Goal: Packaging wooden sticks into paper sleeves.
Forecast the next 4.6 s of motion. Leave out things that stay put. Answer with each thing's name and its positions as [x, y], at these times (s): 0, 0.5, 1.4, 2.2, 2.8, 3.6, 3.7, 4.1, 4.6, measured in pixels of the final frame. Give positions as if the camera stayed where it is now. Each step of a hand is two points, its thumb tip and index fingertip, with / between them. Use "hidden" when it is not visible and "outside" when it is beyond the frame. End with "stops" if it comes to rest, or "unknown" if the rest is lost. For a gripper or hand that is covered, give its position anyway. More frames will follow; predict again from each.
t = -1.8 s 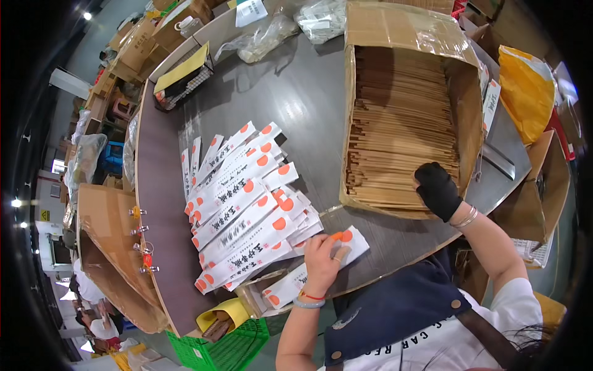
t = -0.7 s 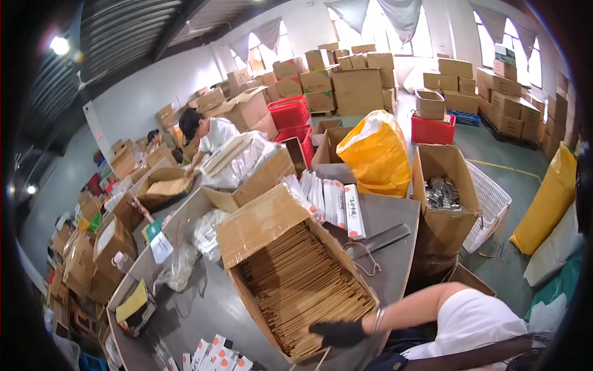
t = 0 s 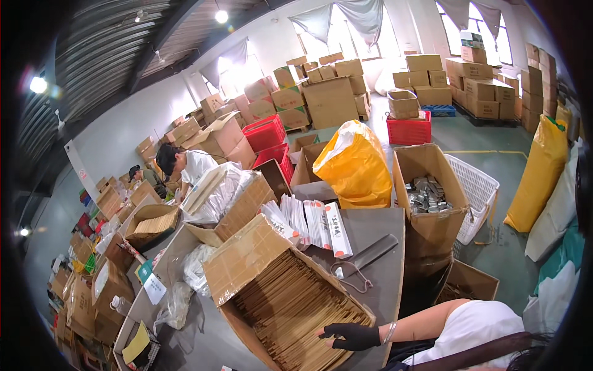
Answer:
pair of wooden chopsticks: hidden hidden hidden hidden hidden outside outside [356, 357] [364, 352]
left hand: [287, 366]/[279, 363] [278, 352]/[267, 348] outside outside outside stops
right hand: [327, 345]/[316, 333] [420, 310]/[412, 312] [399, 322]/[398, 318] [335, 354]/[316, 339] [345, 341]/[340, 338] [354, 369]/[358, 361] [350, 370]/[353, 361] [364, 351]/[367, 343] [374, 348]/[375, 342]

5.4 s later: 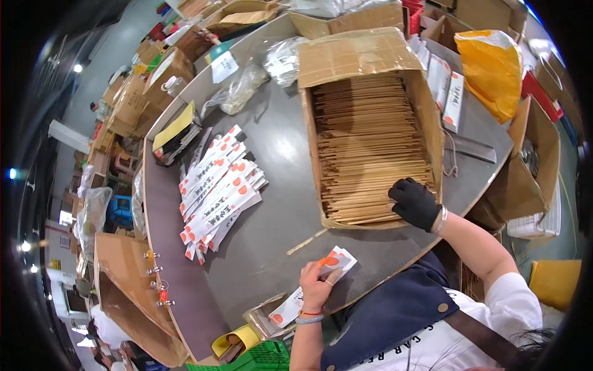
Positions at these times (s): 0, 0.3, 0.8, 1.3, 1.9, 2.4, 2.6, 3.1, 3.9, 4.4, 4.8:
white printed paper sleeve: [310, 289] [308, 291] [307, 292] [311, 280] [217, 260] stops
white printed paper sleeve: hidden hidden hidden hidden [310, 291] [309, 291] [309, 290] [315, 273] [243, 260] stops
white printed paper sleeve: hidden hidden hidden hidden hidden hidden hidden hidden [308, 290] [302, 276] [225, 259]
pair of wooden chopsticks: hidden hidden hidden hidden hidden hidden hidden hidden [383, 236] [364, 246] hidden
left hand: [339, 271]/[330, 261] [340, 272]/[332, 263] [336, 271]/[333, 268] [349, 259]/[350, 252] [332, 267]/[329, 260] [341, 270]/[333, 265] [341, 271]/[334, 268] [358, 265]/[356, 255] [339, 269]/[332, 266] [349, 264]/[346, 258] [340, 268]/[332, 258]
right hand: [397, 207]/[396, 200] [394, 202]/[391, 196] [396, 232]/[388, 230] [364, 246]/[347, 226] [395, 199]/[394, 197] [407, 233]/[387, 229] [406, 228]/[385, 230] [362, 262]/[349, 237] [399, 235]/[391, 229] [374, 239]/[362, 211] [393, 216]/[392, 210]

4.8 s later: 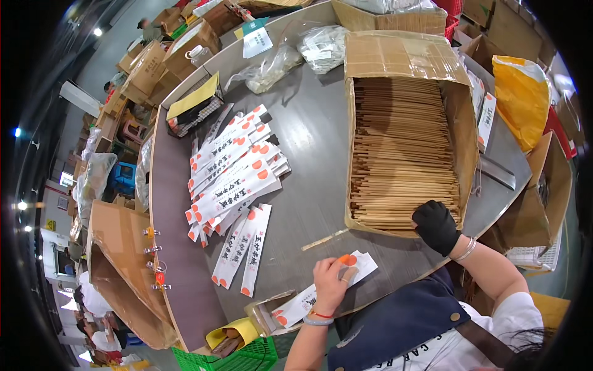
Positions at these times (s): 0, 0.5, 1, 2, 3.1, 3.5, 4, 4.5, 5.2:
white printed paper sleeve: [322, 291] [321, 290] [323, 286] [251, 233] [251, 233] [251, 233] [251, 233] [251, 233] hidden
white printed paper sleeve: hidden hidden hidden [321, 289] [291, 253] [246, 245] stops
white printed paper sleeve: hidden hidden hidden hidden [327, 286] [322, 287] [320, 287] [311, 264] [253, 258]
pair of wooden chopsticks: hidden [406, 242] [394, 254] hidden hidden hidden hidden hidden hidden
left hand: [355, 271]/[348, 259] [354, 272]/[349, 267] [363, 272]/[357, 270] [353, 268]/[348, 262] [357, 262]/[359, 251] [354, 269]/[347, 262] [357, 275]/[350, 271] [360, 264]/[361, 255] [358, 275]/[348, 271]
right hand: [416, 226]/[416, 220] [424, 242]/[418, 236] [412, 251]/[406, 246] [420, 230]/[416, 222] [415, 226]/[412, 203] [420, 222]/[419, 214] [411, 248]/[404, 244] [400, 243]/[392, 221] [428, 223]/[420, 217]

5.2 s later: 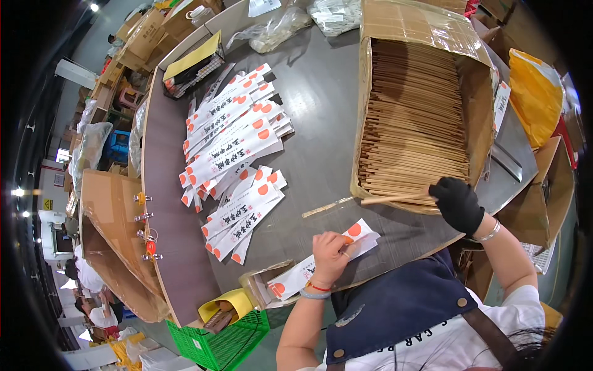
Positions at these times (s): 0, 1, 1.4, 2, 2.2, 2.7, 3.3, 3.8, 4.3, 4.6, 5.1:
white printed paper sleeve: [320, 259] [306, 220] [261, 211] stops
white printed paper sleeve: hidden [326, 260] [322, 261] [322, 259] [337, 257] [281, 230] stops
white printed paper sleeve: hidden hidden hidden hidden hidden [320, 262] [320, 261] [329, 241] [276, 222] stops
pair of wooden chopsticks: hidden hidden hidden [415, 221] [396, 233] hidden hidden hidden hidden hidden hidden
pair of wooden chopsticks: hidden hidden hidden hidden hidden hidden hidden hidden hidden [412, 206] [414, 220]
left hand: [359, 248]/[349, 242] [350, 223]/[348, 212] [356, 241]/[349, 231] [361, 245]/[354, 241] [377, 245]/[378, 235] [358, 247]/[350, 232] [355, 246]/[350, 242] [366, 236]/[369, 231] [356, 242]/[349, 233] [361, 243]/[348, 236] [353, 243]/[350, 239]
right hand: [436, 200]/[429, 193] [407, 217]/[406, 189] [428, 182]/[427, 175] [434, 221]/[433, 215] [419, 220]/[416, 214] [425, 189]/[422, 178] [428, 222]/[425, 216] [387, 245]/[376, 215] [427, 184]/[425, 178] [430, 207]/[428, 201] [431, 221]/[429, 214]

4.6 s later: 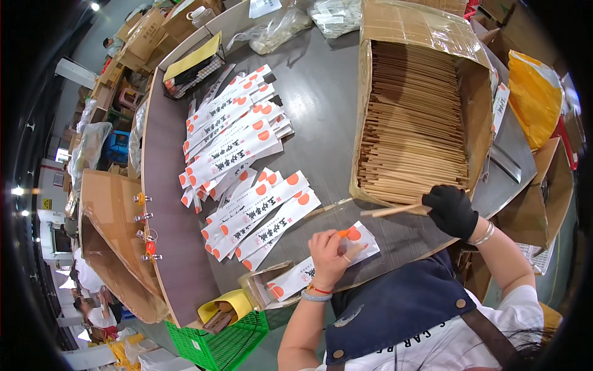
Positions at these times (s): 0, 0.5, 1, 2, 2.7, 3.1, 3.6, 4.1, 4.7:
white printed paper sleeve: [320, 262] [320, 260] [325, 254] [318, 241] [239, 219] stops
white printed paper sleeve: hidden hidden hidden hidden [323, 261] [325, 261] [321, 262] [339, 256] [246, 231]
pair of wooden chopsticks: [410, 207] [413, 221] [409, 225] [403, 224] hidden hidden hidden hidden hidden
pair of wooden chopsticks: hidden hidden hidden hidden hidden [420, 175] [409, 224] hidden hidden
left hand: [360, 243]/[347, 237] [352, 244]/[349, 239] [361, 247]/[359, 241] [355, 237]/[348, 229] [353, 243]/[347, 231] [358, 240]/[350, 234] [359, 249]/[354, 243] [374, 247]/[374, 242] [354, 247]/[348, 236]
right hand: [429, 208]/[427, 202] [429, 221]/[428, 215] [424, 207]/[426, 203] [441, 216]/[438, 207] [422, 191]/[421, 184] [429, 190]/[429, 178] [422, 224]/[421, 218] [405, 237]/[402, 228] [420, 201]/[420, 194]

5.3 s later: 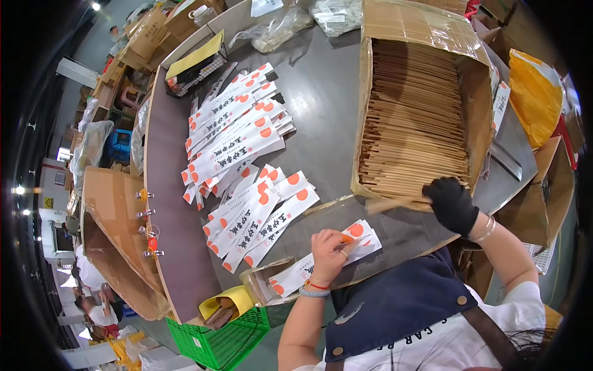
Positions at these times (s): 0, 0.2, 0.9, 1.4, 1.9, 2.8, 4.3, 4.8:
white printed paper sleeve: [320, 259] [319, 257] [288, 222] stops
white printed paper sleeve: hidden hidden [321, 257] [321, 259] [321, 257] [278, 215] stops
white printed paper sleeve: hidden hidden hidden hidden hidden [321, 259] [269, 212] [269, 212]
pair of wooden chopsticks: [412, 199] [407, 219] hidden hidden hidden hidden hidden hidden
right hand: [433, 200]/[429, 188] [425, 220]/[423, 212] [420, 199]/[419, 188] [423, 195]/[422, 187] [421, 231]/[415, 222] [422, 186]/[423, 181] [417, 198]/[416, 189] [421, 218]/[415, 212]

